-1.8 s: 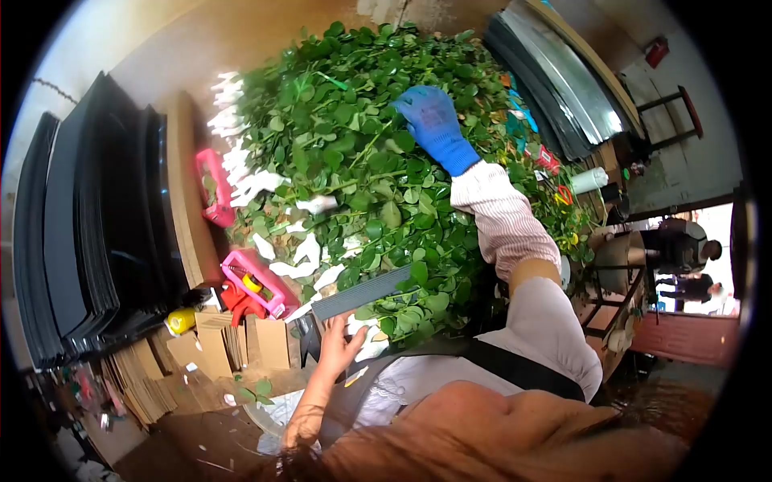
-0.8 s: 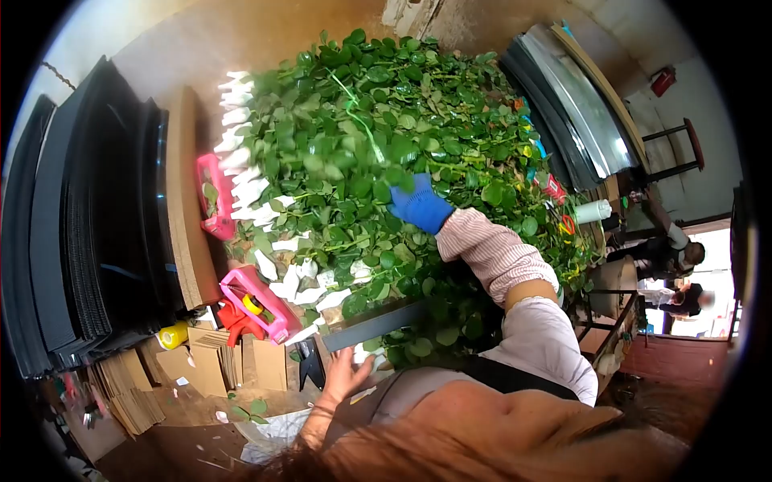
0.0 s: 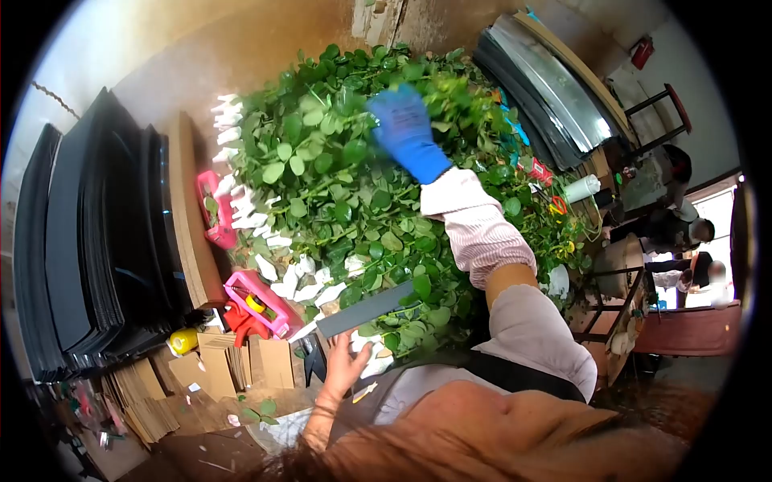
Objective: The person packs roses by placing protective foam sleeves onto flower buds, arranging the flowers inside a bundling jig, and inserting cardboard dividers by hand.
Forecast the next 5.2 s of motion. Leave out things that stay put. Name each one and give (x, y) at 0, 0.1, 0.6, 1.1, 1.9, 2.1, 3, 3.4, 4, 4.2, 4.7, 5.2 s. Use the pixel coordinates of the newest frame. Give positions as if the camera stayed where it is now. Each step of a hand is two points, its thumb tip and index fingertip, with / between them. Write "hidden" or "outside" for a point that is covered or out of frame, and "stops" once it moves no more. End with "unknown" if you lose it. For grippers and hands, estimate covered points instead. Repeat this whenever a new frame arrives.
bunch of leafy roses: (356, 127) (364, 118) (336, 163) hidden hidden hidden hidden hidden hidden hidden hidden hidden
long-stemmed pink rose: hidden hidden hidden (306, 174) (404, 173) (428, 293) (432, 299) (437, 296) (437, 305) (435, 305) (413, 283) (417, 286)
bunch of white foam sleeves: hidden hidden hidden hidden hidden hidden (356, 327) (322, 365) (328, 375) (346, 340) (343, 360) (332, 376)
left hand: (371, 348)/(356, 326) (370, 348)/(356, 326) (370, 346)/(356, 326) (370, 346)/(357, 325) (370, 344)/(353, 324) (369, 346)/(352, 328) (352, 334)/(344, 332) (309, 359)/(312, 360) (307, 356)/(306, 364) (352, 344)/(346, 338) (349, 355)/(344, 360) (349, 366)/(343, 368)
right hand: (379, 120)/(367, 107) (396, 126)/(383, 114) (376, 164)/(366, 149) (339, 160)/(328, 160) (436, 172)/(409, 156) (466, 277)/(439, 269) (380, 321)/(383, 309) (379, 322)/(385, 308) (382, 327)/(383, 313) (383, 324)/(382, 315) (379, 337)/(376, 315) (388, 354)/(371, 311)

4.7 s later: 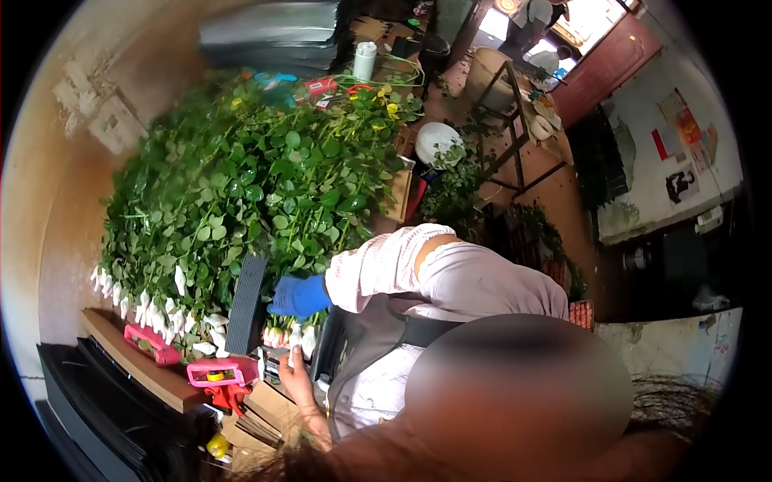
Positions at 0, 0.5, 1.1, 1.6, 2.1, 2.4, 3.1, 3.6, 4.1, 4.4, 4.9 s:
long-stemmed pink rose: (277, 263) (279, 261) (288, 270) (273, 289) (273, 289) (273, 289) (270, 287) (276, 280) (279, 279) (274, 283) (274, 283)
bunch of white foam sleeves: (293, 359) (291, 377) (326, 383) (344, 425) hidden hidden hidden hidden hidden hidden hidden
left hand: (291, 352)/(296, 358) (293, 359)/(294, 365) (298, 375)/(300, 376) (339, 416)/(334, 419) (313, 345)/(275, 347) (304, 342)/(275, 343) (293, 338)/(283, 341) (284, 332)/(270, 339) (280, 335)/(273, 338) stops
right hand: (299, 319)/(280, 308) (316, 326)/(272, 308) (305, 316)/(271, 309) (315, 334)/(309, 327) (302, 337)/(294, 326) (306, 333)/(299, 326) (283, 328)/(278, 317) (282, 324)/(282, 316) (283, 324)/(266, 323) (285, 333)/(272, 326) (341, 292)/(350, 301)

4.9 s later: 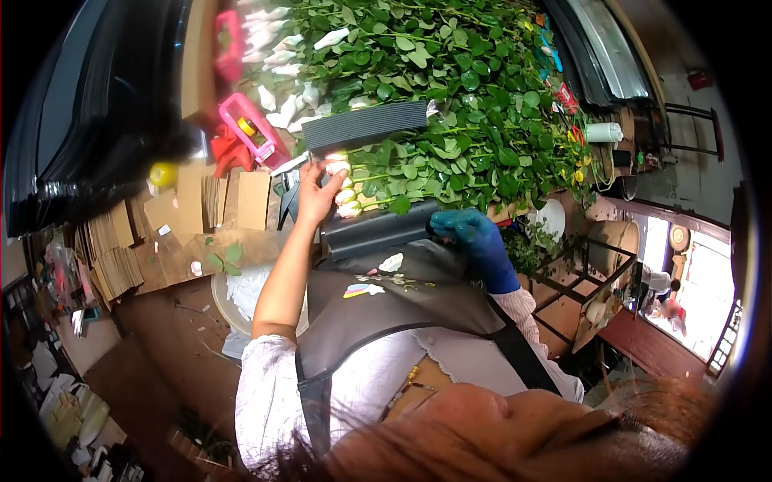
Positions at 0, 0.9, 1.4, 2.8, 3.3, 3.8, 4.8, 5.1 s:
black corrugated wrapping sheet: (386, 229) (367, 162) (376, 166) (383, 162) (390, 161) stops
brown cardboard divider: (252, 200) (252, 200) (252, 200) (252, 200) (269, 222) (341, 183) (351, 178) (350, 180)
long-stemmed pink rose: (408, 31) (408, 31) (408, 31) (408, 31) (408, 31) (408, 31) (426, 36) (440, 37)
left hand: (345, 172)/(334, 164) (331, 174)/(328, 164) (366, 197)/(364, 156) (364, 185)/(367, 154) (366, 185)/(370, 155) (363, 189)/(368, 162) (351, 199)/(350, 185) (349, 200)/(349, 184)
right hand: (455, 225)/(443, 235) (382, 196)/(381, 173) (383, 206)/(387, 193) (268, 211)/(258, 201) (263, 208)/(257, 208) (359, 189)/(363, 180) (460, 46)/(459, 28) (487, 45)/(483, 29)

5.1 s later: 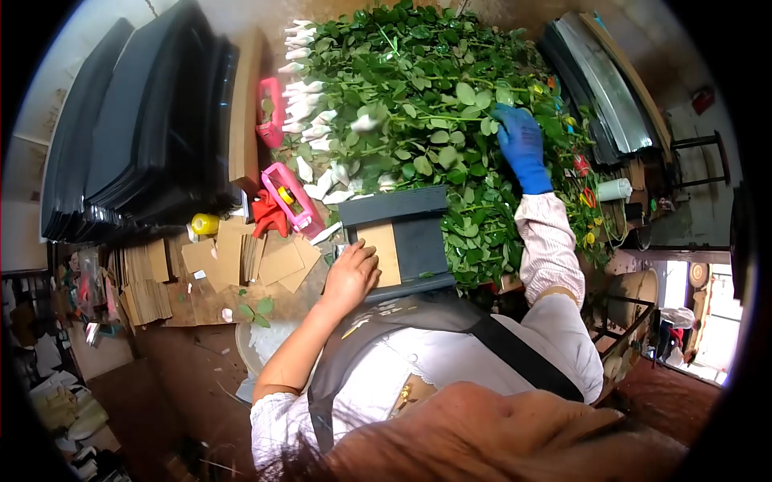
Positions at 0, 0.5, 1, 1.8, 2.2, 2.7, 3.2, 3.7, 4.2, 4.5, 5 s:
long-stemmed pink rose: (458, 118) (466, 249) (460, 269) (452, 269) stops
long-stemmed rose with bent neck: hidden hidden (448, 159) (438, 244) (461, 256) (462, 254) (452, 254) stops
long-stemmed pink rose: hidden hidden hidden hidden hidden hidden (462, 164) (459, 128) (466, 229) (462, 239) (456, 240)
pink rose bud: hidden hidden hidden (336, 287) (369, 272) hidden hidden hidden hidden hidden hidden
left hand: (376, 272)/(376, 258) (383, 281)/(363, 232) (381, 290)/(381, 274) (383, 286)/(361, 235) (380, 285)/(367, 242) (383, 288)/(382, 262) (383, 279)/(384, 262) (381, 267)/(380, 261) (380, 266)/(372, 243) (382, 270)/(379, 247) (379, 257)/(375, 247)
right hand: (499, 126)/(495, 111) (510, 248)/(498, 236) (467, 161)/(468, 154) (530, 240)/(517, 217) (534, 253)/(528, 239) (509, 242)/(508, 234) (490, 179)/(490, 170) (487, 135)/(478, 118) (516, 224)/(508, 217) (505, 235)/(500, 230) (435, 89)/(423, 78)

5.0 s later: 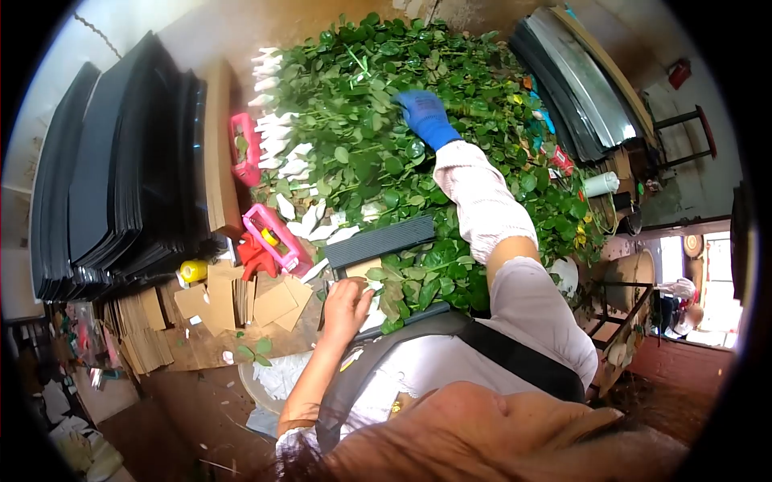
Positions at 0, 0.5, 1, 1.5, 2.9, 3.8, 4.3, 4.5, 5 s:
long-stemmed pink rose: (446, 265) (446, 265) (446, 265) (446, 265) hidden hidden hidden hidden (427, 269)
long-stemmed pink rose: hidden (426, 159) (441, 169) (434, 250) hidden (427, 246) (424, 252) (428, 250) (420, 257)
long-stemmed pink rose: hidden hidden hidden hidden (411, 217) (431, 246) (431, 244) (436, 242) (430, 252)
bunch of white foam sleeves: hidden hidden hidden hidden hidden (359, 267) (327, 293) (333, 291) (319, 325)
left hand: (370, 293)/(365, 285) (370, 293)/(367, 286) (370, 292)/(368, 285) (371, 292)/(354, 267) (367, 291)/(354, 270) (353, 271)/(347, 273) (341, 283)/(337, 284) (346, 278)/(348, 285) (321, 299)/(316, 304)
right hand: (410, 109)/(397, 99) (477, 177)/(469, 157) (465, 174)/(452, 162) (494, 242)/(484, 230) (487, 203)/(477, 189) (392, 267)/(396, 252) (391, 270)/(393, 253) (391, 270)/(394, 254) (388, 281)/(392, 256)

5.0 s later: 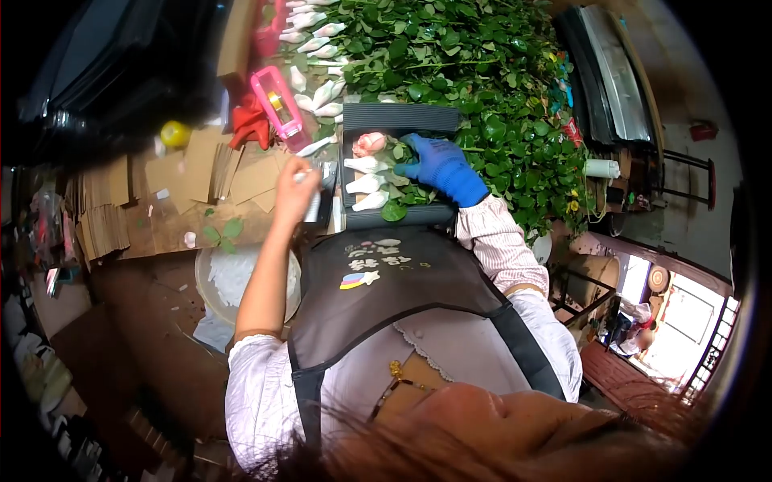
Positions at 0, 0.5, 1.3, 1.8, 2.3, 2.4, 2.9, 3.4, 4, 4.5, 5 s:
bunch of white foam sleeves: (310, 199) (302, 211) (311, 222) (333, 218) (357, 222) (361, 226) (408, 285) (333, 220) (317, 221) (335, 207) hidden
pink rose bud: (367, 184) (367, 184) (336, 187) (362, 182) (386, 185) (387, 185) (459, 362) (440, 347) stops
left hand: (320, 169)/(312, 175) (310, 183)/(303, 190) (317, 185)/(317, 197) (344, 178)/(340, 187) (363, 184)/(362, 174) (366, 193)/(363, 176) (417, 321)/(433, 316) (351, 196)/(338, 182) (324, 191)/(316, 204) (342, 195)/(332, 192) (316, 207)/(313, 196)
right hand: (398, 167)/(406, 144) (408, 170)/(413, 146) (411, 185)/(415, 169) (397, 194)/(399, 172) (384, 205)/(381, 160) (387, 205)/(384, 161) (453, 377)/(449, 380) (407, 197)/(409, 181) (402, 198)/(408, 188) (408, 261)/(386, 243) (384, 202)/(390, 191)

